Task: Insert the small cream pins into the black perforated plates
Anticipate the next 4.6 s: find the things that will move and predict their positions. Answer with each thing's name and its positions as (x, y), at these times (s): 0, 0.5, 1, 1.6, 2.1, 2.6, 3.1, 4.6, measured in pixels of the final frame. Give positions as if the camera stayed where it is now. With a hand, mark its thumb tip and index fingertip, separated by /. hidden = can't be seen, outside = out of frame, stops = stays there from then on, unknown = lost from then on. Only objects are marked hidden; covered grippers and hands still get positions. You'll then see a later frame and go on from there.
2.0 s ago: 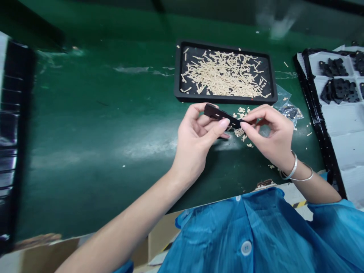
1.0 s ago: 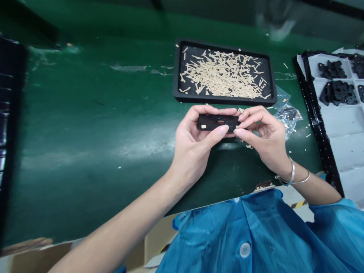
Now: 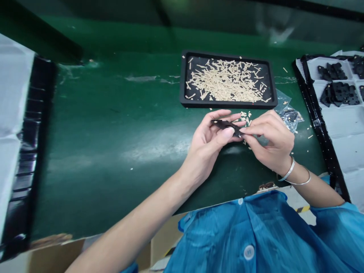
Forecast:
black perforated plate: (229, 127) (222, 134) (229, 134) (224, 140) (230, 137) (234, 139) (239, 140) outside
left hand: (236, 130)/(232, 114) (232, 124)/(235, 121) (234, 123)/(237, 123) (244, 131)/(238, 136) (233, 128)/(234, 118) (232, 133)/(240, 119) (240, 136)/(239, 125) (234, 132)/(235, 124)
right hand: (243, 131)/(240, 139) (239, 134)/(237, 141) (239, 136)/(236, 145) (240, 138)/(240, 149) (243, 132)/(249, 134) (242, 130)/(252, 134) (242, 130)/(252, 135) (262, 98)/(258, 104)

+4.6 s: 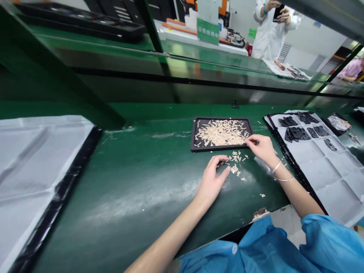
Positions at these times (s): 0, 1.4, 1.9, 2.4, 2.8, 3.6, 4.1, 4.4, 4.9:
stack of black plates: (297, 134) (294, 135) (295, 136) (295, 136) (295, 135) (296, 134) (294, 135) (292, 137) (289, 140)
left hand: (229, 168)/(229, 162) (220, 161)/(220, 157) (221, 161)/(220, 157) (221, 161)/(220, 157) (220, 161)/(220, 157) (220, 160)/(220, 157) (219, 159)/(218, 156) (218, 159)/(217, 155) (221, 161)/(218, 155)
right hand: (246, 141)/(243, 145) (292, 131)/(295, 130) (291, 130)/(294, 129) unknown

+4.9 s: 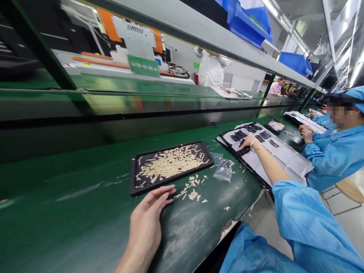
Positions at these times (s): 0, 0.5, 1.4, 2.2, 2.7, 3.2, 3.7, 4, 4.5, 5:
stack of black plates: (245, 148) (229, 157) (120, 223) stops
clear bag of small parts: (224, 171) (224, 171) (224, 171) (224, 172) (190, 183) (185, 185) (162, 193) (178, 202) (187, 207) (176, 187)
left hand: (173, 192)/(171, 188) (172, 192)/(172, 189) (218, 229)/(214, 236) (188, 204)/(186, 187) (181, 187)/(174, 192) (164, 186)/(160, 195) (137, 183)/(132, 196) (163, 187)/(159, 195) (184, 192)/(184, 198) (162, 186)/(153, 194)

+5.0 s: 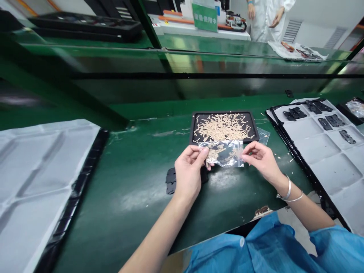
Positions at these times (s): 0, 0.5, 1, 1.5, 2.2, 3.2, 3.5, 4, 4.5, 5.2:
clear bag of small parts: (223, 155) (226, 160) (231, 158) (233, 159) (240, 157) (230, 157) (230, 161) (222, 160) (224, 165) (244, 164)
left hand: (211, 149)/(204, 152) (220, 153)/(216, 157) (222, 154)/(216, 157) (222, 156)/(216, 157) (227, 160)/(228, 165) (216, 152)/(216, 157) (222, 154)/(218, 159) (205, 148)/(201, 154) (209, 148)/(204, 153) (234, 160)/(232, 159)
right hand: (240, 156)/(244, 156) (238, 160)/(228, 162) (236, 158)/(235, 159) (232, 160)/(230, 157) (232, 165)/(235, 158) (232, 156)/(234, 156) (228, 168)/(228, 161) (234, 164)/(236, 163) (248, 166)/(249, 171) (255, 153)/(253, 150)

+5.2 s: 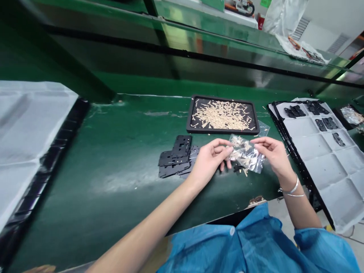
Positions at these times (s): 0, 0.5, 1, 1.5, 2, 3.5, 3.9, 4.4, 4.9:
clear bag of small parts: (246, 154) (266, 139) (270, 140) stops
tiny black component: hidden hidden hidden (242, 163) (233, 152) (235, 150) (231, 147) (233, 148) (232, 150)
left hand: (234, 149)/(231, 149) (240, 169)/(244, 166) (238, 168)/(239, 174) (238, 166)/(239, 163) (234, 154)/(235, 159) (234, 154)/(234, 158) (232, 147)/(232, 153) (233, 151)/(233, 158) (230, 152)/(231, 160)
right hand: (256, 145)/(253, 142) (269, 147)/(266, 148) (246, 161)/(244, 163) (243, 165)/(245, 166) (230, 153)/(237, 152) (241, 145)/(238, 149) (235, 149)/(233, 150) (236, 148)/(235, 151) (235, 151)/(233, 155)

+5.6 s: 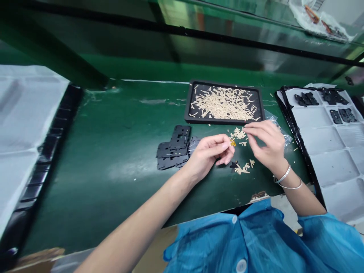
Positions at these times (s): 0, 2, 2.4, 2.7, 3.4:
black perforated plate: (180, 137) hidden (231, 146) (228, 145) (219, 141)
tiny black component: (244, 130) (243, 141) (243, 145) (242, 140) (235, 148)
right hand: (250, 133)/(242, 136) (241, 141)/(246, 143) (241, 146)/(247, 146) (243, 141)/(247, 143) (238, 150)/(241, 154)

